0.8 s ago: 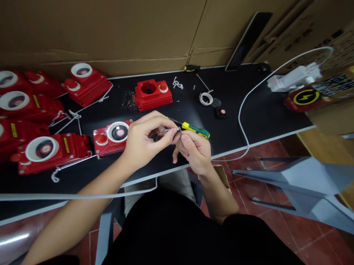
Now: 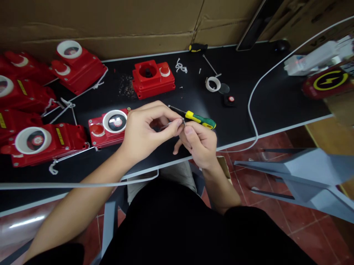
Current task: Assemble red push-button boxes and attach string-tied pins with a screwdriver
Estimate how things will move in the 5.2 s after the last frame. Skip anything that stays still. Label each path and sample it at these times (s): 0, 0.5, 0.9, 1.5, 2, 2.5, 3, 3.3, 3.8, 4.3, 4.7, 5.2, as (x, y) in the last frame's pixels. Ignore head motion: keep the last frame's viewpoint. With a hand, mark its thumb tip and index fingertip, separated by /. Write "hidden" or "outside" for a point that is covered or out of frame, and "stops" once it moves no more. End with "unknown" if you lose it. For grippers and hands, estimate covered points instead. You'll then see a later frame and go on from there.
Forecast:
metal T-shaped pin: (183, 123) (187, 121) (187, 125) (186, 126) (183, 129) (184, 139) (179, 143) (175, 142) (166, 146) stops
white string: (166, 126) (167, 123) (166, 125) (165, 126) (166, 125) (168, 125) (179, 120) (194, 108) (170, 114) (176, 117) (179, 119) (176, 111)
left hand: (182, 121)/(182, 127) (180, 120)/(180, 124) (183, 122)/(182, 128) (183, 123)/(182, 130) (183, 123)/(183, 126) (180, 124)/(181, 128) (172, 126)/(172, 129) (179, 123)/(181, 120) (177, 110)/(183, 106) (177, 124)/(179, 131) (171, 127)/(177, 130) (167, 125)/(166, 136)
right hand: (186, 128)/(175, 138) (187, 126)/(175, 132) (189, 128)/(179, 137) (187, 129)/(178, 138) (181, 132)/(171, 136) (184, 126)/(183, 119) (197, 113)/(193, 117) (224, 91)/(219, 97) (170, 132)/(168, 135) (178, 119)/(172, 120) (188, 113)/(185, 116) (185, 106)/(184, 107)

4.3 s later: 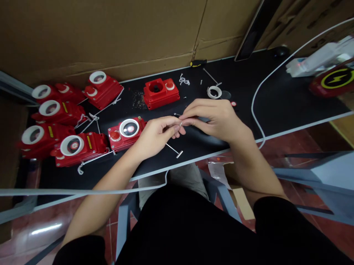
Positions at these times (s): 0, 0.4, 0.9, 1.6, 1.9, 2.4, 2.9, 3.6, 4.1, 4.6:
white string: (181, 122) (184, 124) (181, 117) (174, 126) (175, 132) (176, 132) (177, 130) (179, 129) (177, 128) (177, 127)
left hand: (183, 128)/(185, 134) (177, 131)/(183, 134) (173, 129)/(173, 139) (174, 129)/(175, 134) (177, 135)/(175, 138) (178, 136)/(176, 137) (179, 134)/(178, 135) (181, 134)/(179, 137) (177, 131)/(176, 133) (178, 129)/(178, 132)
right hand: (182, 123)/(178, 125) (192, 118)/(190, 121) (189, 112)/(188, 113) (177, 127)/(177, 132) (177, 130)/(179, 132) (179, 129)/(181, 133) (181, 131)/(182, 130) (180, 127)/(182, 128) (180, 128)/(179, 131) (179, 131)/(177, 131)

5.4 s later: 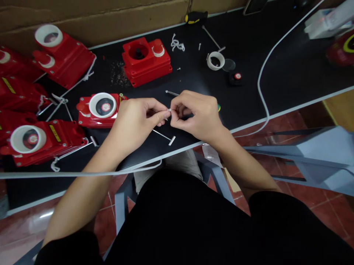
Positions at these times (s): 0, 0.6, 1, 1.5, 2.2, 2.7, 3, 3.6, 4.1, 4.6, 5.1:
white string: (169, 111) (169, 111) (172, 114) (171, 111) (159, 119) (157, 121) (155, 122) (154, 127) (158, 125) (162, 124) (163, 117)
left hand: (170, 114)/(169, 118) (169, 114)/(168, 118) (175, 115)/(170, 119) (171, 111)/(169, 112) (161, 125)/(161, 122) (158, 124)/(157, 125) (156, 126)/(156, 129) (156, 127)/(154, 131) (158, 133)/(155, 122) (154, 127)/(156, 127) (155, 138)/(162, 129)
right hand: (175, 111)/(172, 115) (174, 114)/(171, 117) (172, 120)/(175, 119) (166, 115)/(170, 115) (156, 122)/(160, 122) (157, 124)/(157, 126) (157, 126)/(158, 128) (158, 131)/(152, 131) (157, 130)/(163, 126) (159, 122)/(169, 125) (179, 116)/(181, 117)

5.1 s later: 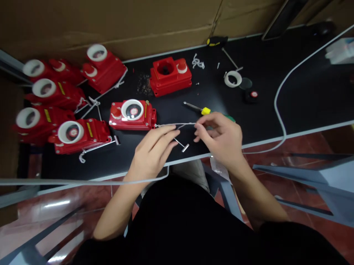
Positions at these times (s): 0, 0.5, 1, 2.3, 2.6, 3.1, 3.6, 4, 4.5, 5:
metal T-shaped pin: (179, 143) (172, 136) (188, 135) (99, 146) stops
white string: (180, 124) (168, 122) (173, 123) (112, 117) stops
assembled red push-button box: (133, 116) (133, 119) (126, 113) (106, 106) stops
red box cover with round hole: (170, 72) (170, 72) (170, 72) (167, 69) (160, 80) (170, 119) (178, 126) (176, 126) stops
white plastic ring: (233, 79) (233, 79) (233, 79) (233, 79) (233, 79) (230, 77) (176, 119) (172, 123) stops
left hand: (171, 143)/(180, 135) (128, 127)/(124, 103) (122, 124)/(118, 103) (155, 88)/(152, 62) (148, 102)/(142, 78) (164, 134)/(162, 112) (174, 137)/(170, 118) (172, 138)/(167, 120) stops
right hand: (196, 125)/(197, 126) (184, 139)/(182, 143) (194, 139)/(195, 142) (211, 119)/(209, 114) (212, 119)/(210, 114) (222, 81)/(227, 73) (181, 130)/(168, 119) (177, 128)/(166, 123) (181, 121)/(165, 119) (174, 127)/(170, 122)

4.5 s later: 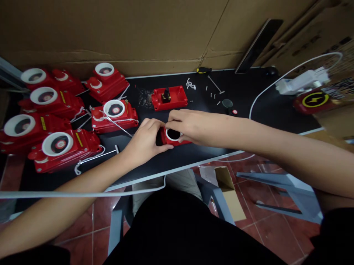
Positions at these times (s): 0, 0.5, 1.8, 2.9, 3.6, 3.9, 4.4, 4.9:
white plastic ring: (174, 134) (173, 134) (173, 137) (174, 139) (172, 136) (170, 137) (167, 141) (167, 139)
left hand: (171, 147)/(166, 130) (170, 147)/(165, 130) (170, 147)/(164, 132) (170, 150)/(163, 136) (166, 147)/(165, 129) (164, 147)/(165, 130) (161, 151)/(164, 133) (158, 147)/(161, 132)
right hand: (181, 132)/(166, 130) (174, 137)/(170, 132) (178, 134)/(165, 137) (179, 137)/(175, 142) (218, 82)/(215, 90) unknown

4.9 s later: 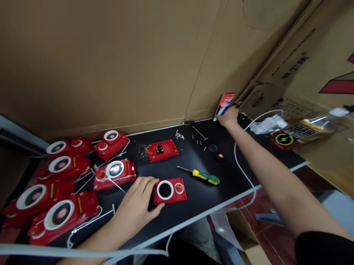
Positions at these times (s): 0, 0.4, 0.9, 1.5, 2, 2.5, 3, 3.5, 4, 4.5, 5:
red box cover with round hole: (170, 191) (170, 192) (171, 193) (167, 183) (177, 200) (173, 195) (195, 164) (178, 154) stops
red box base with switch: (163, 150) (163, 150) (163, 150) (166, 148) (175, 210) (173, 206) (169, 193) (171, 193) (171, 192) (166, 196) (171, 191)
white plastic ring: (165, 190) (165, 191) (166, 194) (159, 184) (170, 202) (168, 195) (193, 160) (175, 151) stops
black button with red centre: (220, 156) (220, 156) (220, 156) (220, 156) (220, 156) (220, 156) (221, 156) (223, 156) (188, 177) (168, 193) (169, 192)
left hand: (158, 200)/(160, 183) (157, 200)/(160, 185) (161, 203)/(159, 186) (156, 192)/(154, 177) (166, 215)/(165, 191) (163, 217)/(163, 181) (162, 208)/(162, 180) (162, 205)/(163, 182) (165, 206)/(163, 182) (166, 206)/(164, 184) (169, 211)/(162, 179)
right hand: (210, 113)/(223, 106) (185, 141)/(185, 144) (186, 143)/(187, 150) (173, 156)/(169, 137) (180, 211)/(185, 167) (180, 210)/(177, 179) (197, 179)/(201, 155) (220, 151)/(223, 147) (189, 177)/(184, 174) (171, 194)/(164, 192) (202, 157)/(197, 154)

